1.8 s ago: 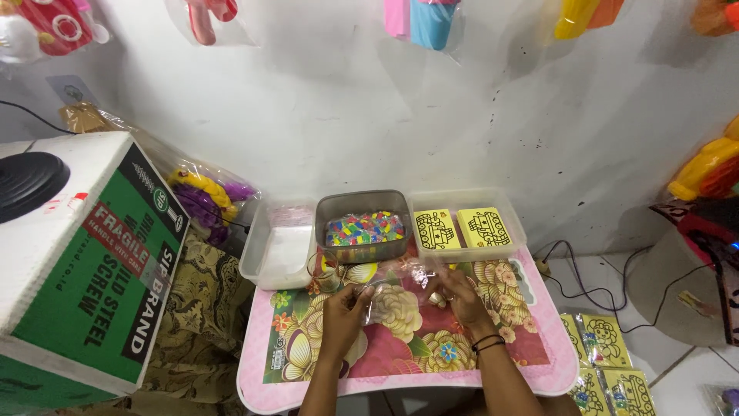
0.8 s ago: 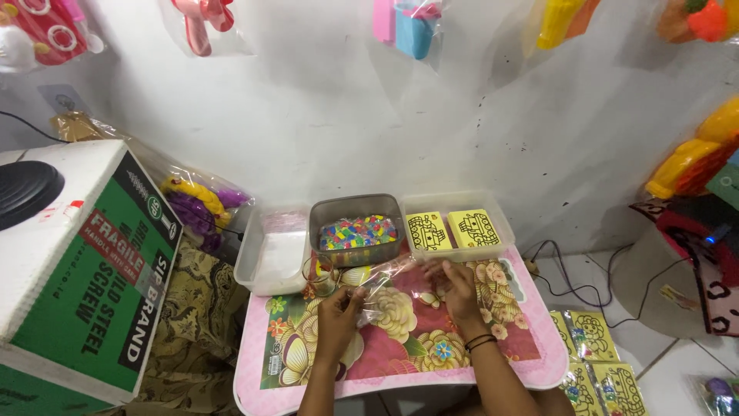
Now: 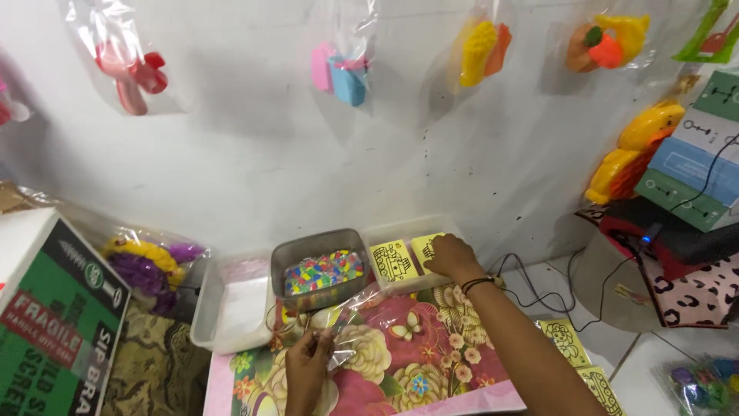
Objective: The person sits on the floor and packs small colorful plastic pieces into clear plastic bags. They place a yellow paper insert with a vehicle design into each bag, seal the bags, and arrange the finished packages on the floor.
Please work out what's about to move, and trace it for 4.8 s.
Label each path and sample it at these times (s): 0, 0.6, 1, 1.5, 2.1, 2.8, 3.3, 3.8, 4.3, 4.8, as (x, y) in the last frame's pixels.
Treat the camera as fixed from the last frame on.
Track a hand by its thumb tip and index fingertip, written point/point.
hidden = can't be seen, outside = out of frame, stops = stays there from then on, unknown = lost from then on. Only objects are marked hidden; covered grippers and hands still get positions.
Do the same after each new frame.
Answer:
clear plastic bag: (352, 321) (350, 322) (350, 320) (354, 317) (357, 318) (361, 338) (364, 335) (371, 338) (372, 342) (378, 340)
yellow card with tank drawing: (427, 250) (442, 238) (442, 238) (426, 256) (423, 293) (423, 320) (423, 320) (420, 332) (414, 336) (402, 335)
left hand: (327, 333)/(336, 339) (329, 330)/(336, 339) (329, 332)/(337, 337) (328, 330)/(337, 339) (330, 329)/(338, 340) (340, 336)/(344, 345) (339, 336)/(341, 338) (353, 345)/(353, 345) stops
right hand: (431, 265)/(441, 259) (422, 258)/(427, 253) (420, 257)/(427, 254) (447, 257)/(441, 258) (437, 303)/(442, 272) (431, 308)/(431, 285) (432, 308)/(433, 282) (424, 312)/(418, 293) (413, 329)/(415, 294) (414, 325)/(416, 288)

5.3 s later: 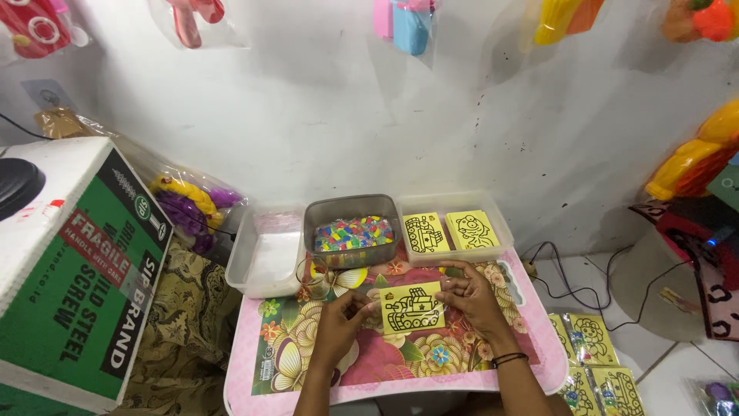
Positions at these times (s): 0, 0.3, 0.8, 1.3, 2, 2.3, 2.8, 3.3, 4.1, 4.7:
yellow card with tank drawing: (412, 307) (410, 310) (403, 310) (399, 311) (394, 305) (391, 306) (384, 310) stops
right hand: (437, 298)/(441, 265) (438, 298)/(442, 264) (436, 301)/(438, 265) (437, 301)/(436, 265) (434, 309)/(432, 267) (433, 308)/(429, 266) (433, 315)/(420, 275) (440, 301)/(433, 263) (435, 292)/(439, 266) (436, 295)/(435, 269)

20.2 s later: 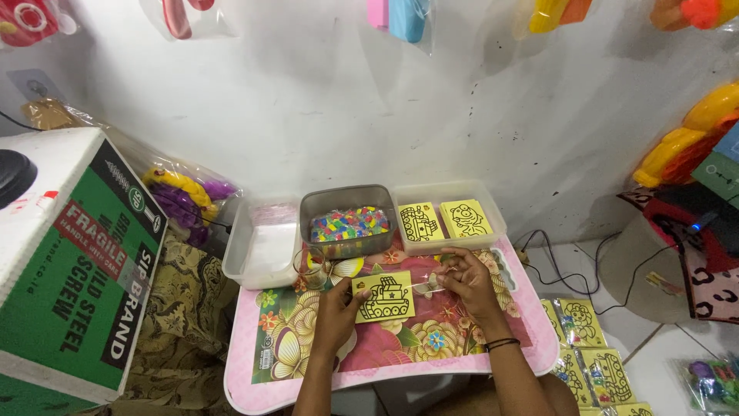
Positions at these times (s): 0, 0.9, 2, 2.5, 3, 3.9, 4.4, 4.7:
clear plastic bag: (397, 294) (394, 295) (379, 298) (380, 297) (391, 293) stops
left hand: (368, 292)/(363, 299) (364, 294)/(363, 293) (358, 291)/(361, 281) stops
right hand: (439, 280)/(443, 251) (444, 272)/(447, 247) (328, 272)/(316, 271) (322, 270)/(315, 269) (369, 246)/(369, 241) (459, 271)/(460, 268) (470, 278)/(471, 280) (454, 274)/(451, 272)

